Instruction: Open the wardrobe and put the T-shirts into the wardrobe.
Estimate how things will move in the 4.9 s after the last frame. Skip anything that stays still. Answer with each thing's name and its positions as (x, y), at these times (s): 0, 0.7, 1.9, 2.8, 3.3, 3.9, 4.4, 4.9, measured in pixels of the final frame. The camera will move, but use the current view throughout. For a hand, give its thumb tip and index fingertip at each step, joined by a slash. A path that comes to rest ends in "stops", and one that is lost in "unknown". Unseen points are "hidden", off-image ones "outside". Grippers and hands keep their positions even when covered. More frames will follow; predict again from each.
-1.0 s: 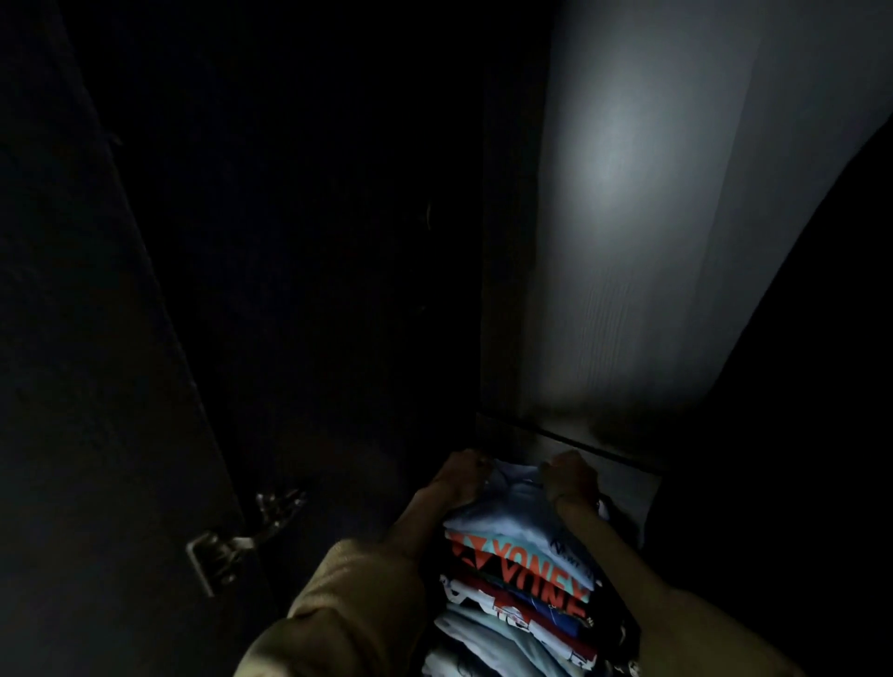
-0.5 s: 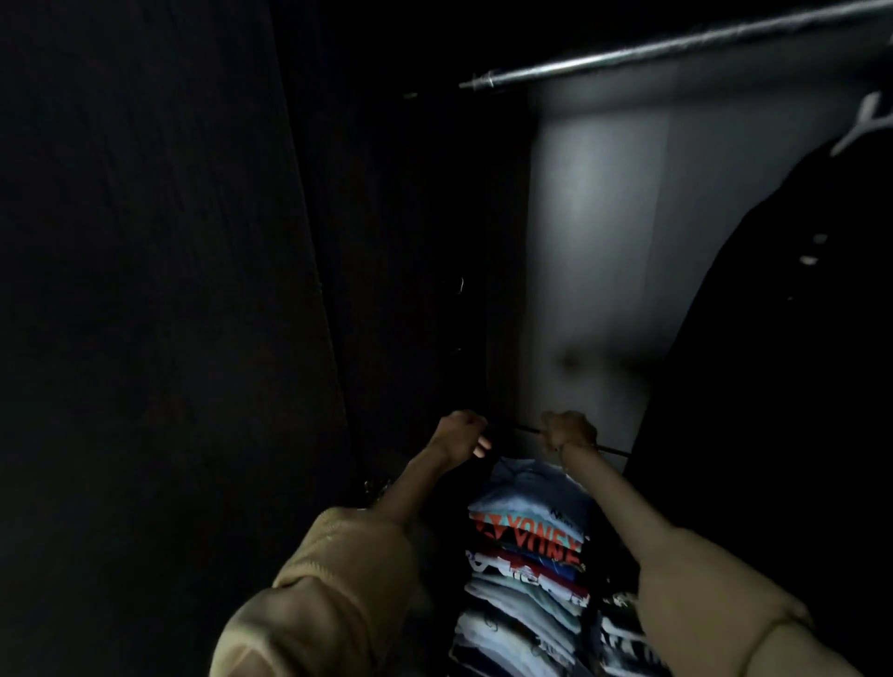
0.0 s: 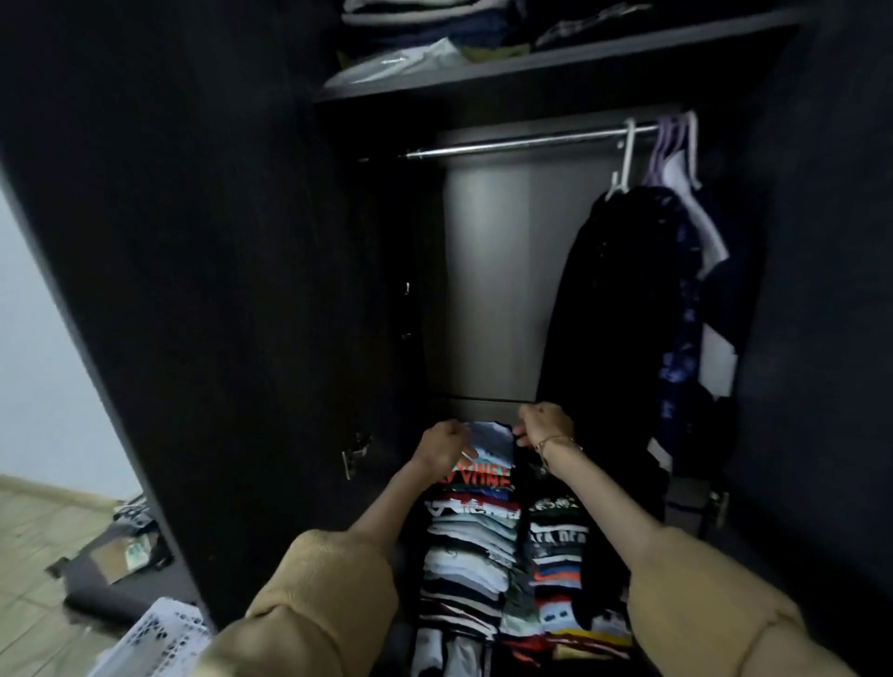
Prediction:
dark wood wardrobe door: (823, 363) (823, 363) (764, 265) (676, 190) (689, 182) (585, 229) stops
dark wood wardrobe door: (195, 321) (195, 321) (195, 321) (195, 321) (195, 321) (195, 321) (246, 240) (250, 246)
left hand: (456, 441)/(470, 443) (784, 534)/(792, 522) (700, 446)/(667, 339) (519, 310)/(510, 300) (521, 324)/(517, 309) (227, 265)/(242, 218) outside (23, 136)/outside
right hand: (523, 408)/(518, 422) outside (675, 224)/outside (508, 226)/(529, 160) (513, 235)/(525, 175) (351, 294)/(343, 244) (51, 413)/(117, 317) (102, 453)/(135, 335)

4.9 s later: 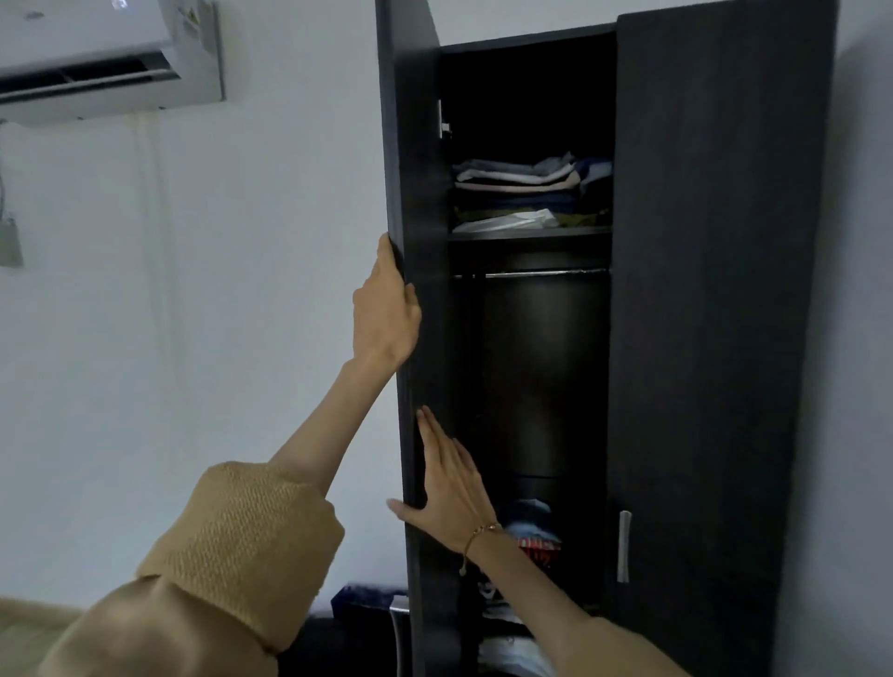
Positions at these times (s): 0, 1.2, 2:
dark wood wardrobe door: (424, 342) (518, 295) (519, 298)
left hand: (403, 282)/(390, 236) (614, 278)/(608, 239) (613, 278)/(603, 245)
right hand: (384, 495)/(421, 405) (601, 337)/(616, 314) (602, 339)/(621, 312)

